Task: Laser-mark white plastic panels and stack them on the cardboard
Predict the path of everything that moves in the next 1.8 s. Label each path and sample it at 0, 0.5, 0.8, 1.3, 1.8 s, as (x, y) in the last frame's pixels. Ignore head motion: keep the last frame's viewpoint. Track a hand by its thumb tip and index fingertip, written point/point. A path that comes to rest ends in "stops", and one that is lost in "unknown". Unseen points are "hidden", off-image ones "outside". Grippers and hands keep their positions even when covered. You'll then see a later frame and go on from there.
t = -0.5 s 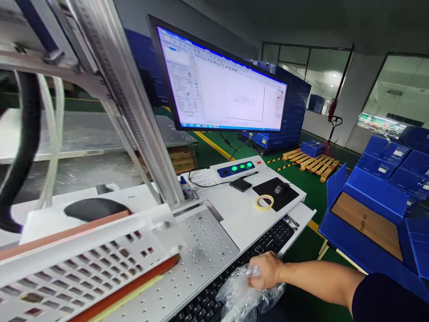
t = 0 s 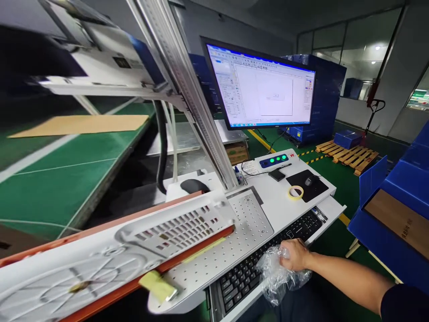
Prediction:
crumpled clear plastic bag: (280, 273) (284, 268) (282, 264) (249, 243) hidden
white slotted plastic panel: (114, 253) (114, 253) (114, 253) (114, 253) outside
right hand: (281, 260)/(281, 253) (283, 252)/(286, 253) (278, 251)/(285, 249) (241, 229)/(246, 222) unknown

